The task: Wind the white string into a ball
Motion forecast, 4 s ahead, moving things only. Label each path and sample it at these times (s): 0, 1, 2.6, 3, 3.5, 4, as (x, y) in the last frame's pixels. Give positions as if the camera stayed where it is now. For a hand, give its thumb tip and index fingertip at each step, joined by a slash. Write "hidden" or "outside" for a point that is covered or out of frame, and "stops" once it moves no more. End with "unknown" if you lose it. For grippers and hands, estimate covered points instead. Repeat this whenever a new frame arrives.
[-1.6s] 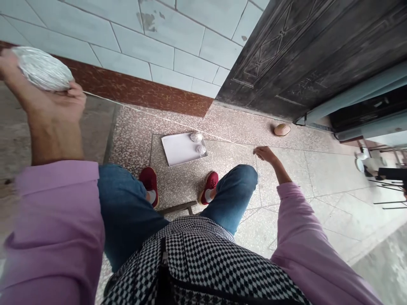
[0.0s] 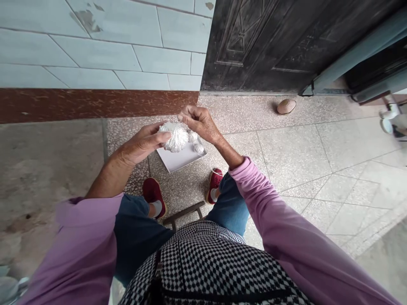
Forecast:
large ball of white string: (174, 136) (158, 118) (136, 107) (162, 123) (162, 124) (148, 114)
left hand: (176, 136)/(175, 133) (172, 129)/(157, 113) (141, 114)/(131, 102) (161, 130)/(160, 117) (160, 133)/(159, 110) (155, 121)/(135, 104)
right hand: (162, 107)/(189, 122) (160, 121)/(173, 133) (201, 120)/(199, 124) (169, 132)/(159, 119) (169, 113)/(181, 125) (164, 139)/(169, 149)

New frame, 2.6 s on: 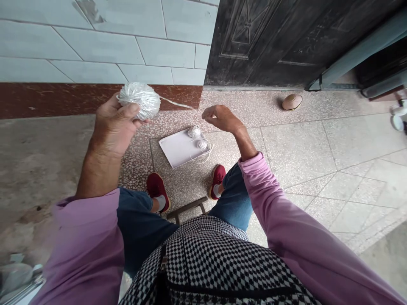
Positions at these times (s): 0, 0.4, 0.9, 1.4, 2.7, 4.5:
large ball of white string: (140, 101) (166, 118) (165, 118) (151, 108) (157, 109) (172, 123)
left hand: (145, 108)/(135, 95) (165, 124)/(164, 112) (164, 127)/(162, 105) (159, 116)/(138, 98) (169, 124)/(143, 101) (183, 133)/(174, 115)
right hand: (205, 116)/(203, 119) (172, 127)/(163, 114) (173, 108)/(185, 120) (168, 134)/(172, 144) (161, 133)/(172, 143) (167, 127)/(188, 129)

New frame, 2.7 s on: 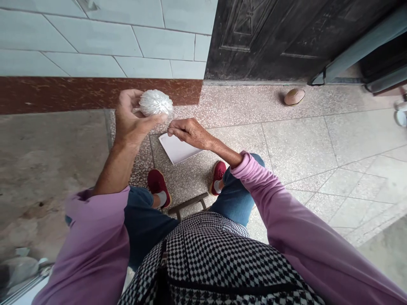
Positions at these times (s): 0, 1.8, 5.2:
large ball of white string: (156, 104) (172, 118) hidden
left hand: (168, 119)/(141, 96) (183, 129)/(173, 111) unknown
right hand: (161, 129)/(173, 138) (166, 122)/(188, 124) (160, 106)/(167, 105)

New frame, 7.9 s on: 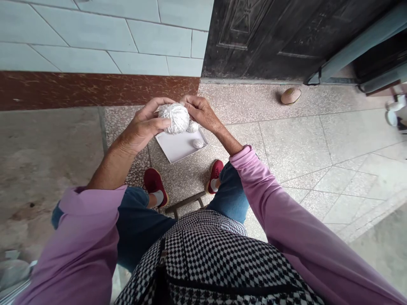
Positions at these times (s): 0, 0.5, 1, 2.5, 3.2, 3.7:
large ball of white string: (174, 118) (156, 104) (182, 131) (176, 126) (144, 96) (173, 124)
left hand: (172, 124)/(171, 105) (168, 116)/(149, 95) (182, 137)/(185, 122) (170, 129)/(179, 115) (146, 102)/(147, 92) (177, 125)/(176, 116)
right hand: (162, 94)/(184, 112) (153, 130)/(175, 138) (164, 104)/(197, 112) (166, 92)/(188, 115) (157, 122)/(172, 138) (163, 102)/(187, 119)

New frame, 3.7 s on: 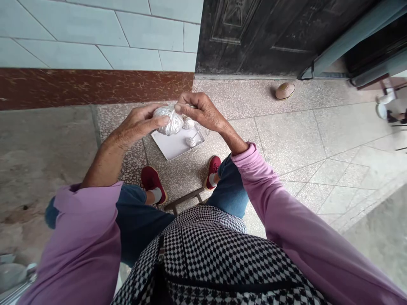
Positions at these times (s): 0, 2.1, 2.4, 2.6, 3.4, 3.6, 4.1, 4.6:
large ball of white string: (168, 119) hidden (80, 104) (93, 106) (143, 111) (125, 102) (131, 102) (137, 102)
right hand: (156, 96)/(181, 114) (139, 99)/(152, 111) (190, 86)/(199, 106) unknown

